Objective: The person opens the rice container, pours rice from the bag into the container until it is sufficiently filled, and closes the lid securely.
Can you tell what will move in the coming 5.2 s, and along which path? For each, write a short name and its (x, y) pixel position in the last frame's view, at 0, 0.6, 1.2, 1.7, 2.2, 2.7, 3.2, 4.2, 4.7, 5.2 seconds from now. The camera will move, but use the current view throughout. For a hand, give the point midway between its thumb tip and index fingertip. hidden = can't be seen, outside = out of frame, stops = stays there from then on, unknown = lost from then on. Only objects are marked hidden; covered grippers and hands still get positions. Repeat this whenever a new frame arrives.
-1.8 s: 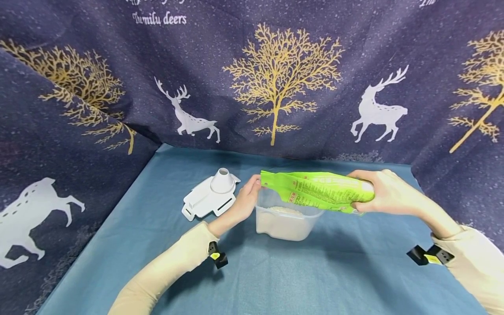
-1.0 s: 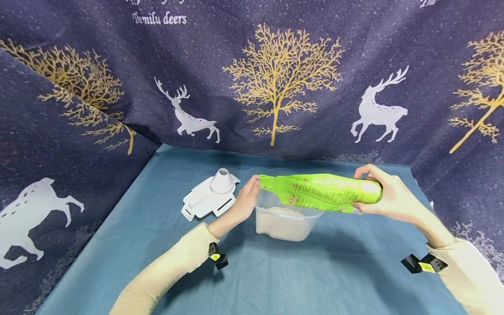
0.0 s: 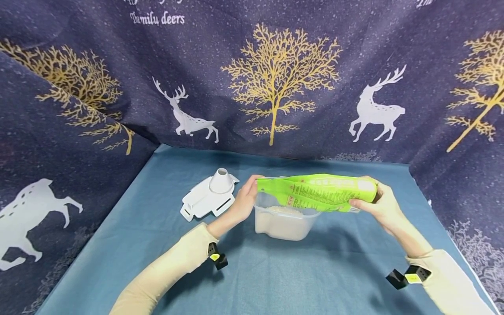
right hand: (351, 194) (348, 194) (341, 202) (341, 203) (341, 201) (341, 202) (342, 202) (344, 200) stops

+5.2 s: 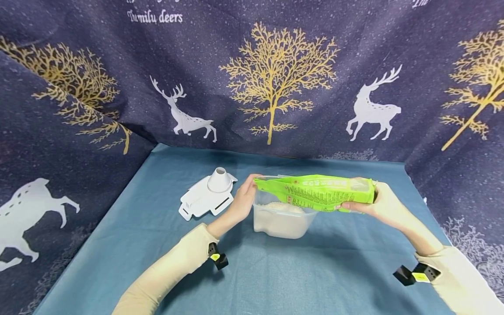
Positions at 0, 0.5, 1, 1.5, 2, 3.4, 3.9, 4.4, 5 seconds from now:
green rice bag: (319, 192) (319, 193) (318, 192) (319, 192) (319, 191) (320, 192) (322, 190) (320, 188) (319, 182)
right hand: (343, 197) (344, 197) (343, 196) (343, 196) (345, 193) (347, 192) (350, 191) (346, 189) (343, 182)

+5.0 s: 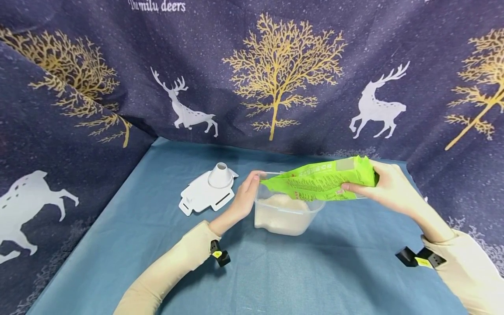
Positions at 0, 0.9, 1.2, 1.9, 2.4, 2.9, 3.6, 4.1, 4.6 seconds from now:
green rice bag: (323, 180) (327, 179) (328, 179) (329, 179) (332, 180) stops
right hand: (348, 180) (352, 174) (352, 173) (351, 166) (357, 160) (364, 165) (372, 165) (367, 189) (357, 196)

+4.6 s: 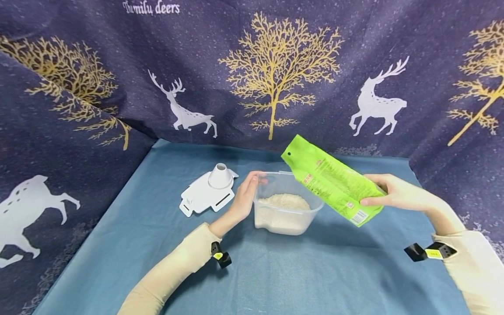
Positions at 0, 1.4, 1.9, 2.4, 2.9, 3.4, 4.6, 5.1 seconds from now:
green rice bag: (333, 180) (348, 176) (340, 187) stops
left hand: (261, 175) (260, 176) (260, 175) (260, 176) (261, 176) (262, 175) (250, 176) (222, 169)
right hand: (356, 195) (350, 196) (342, 203) (341, 203) (346, 205) (354, 198) (318, 183) (314, 184)

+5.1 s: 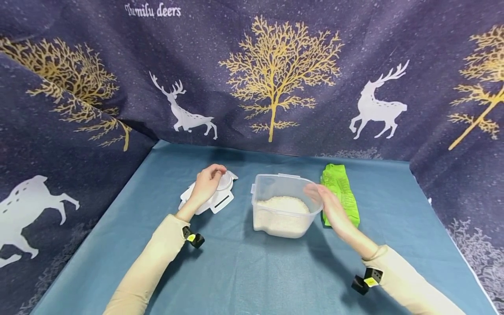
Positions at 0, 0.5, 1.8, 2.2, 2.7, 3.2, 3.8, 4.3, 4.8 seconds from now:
white container lid with spout: (215, 194) (215, 194) (213, 191) (213, 190) (214, 186) (213, 185) (213, 185) (222, 183) (236, 186)
left hand: (222, 171) (206, 178) (204, 186) (204, 185) (203, 183) (202, 180) (202, 177) (208, 175) (223, 175)

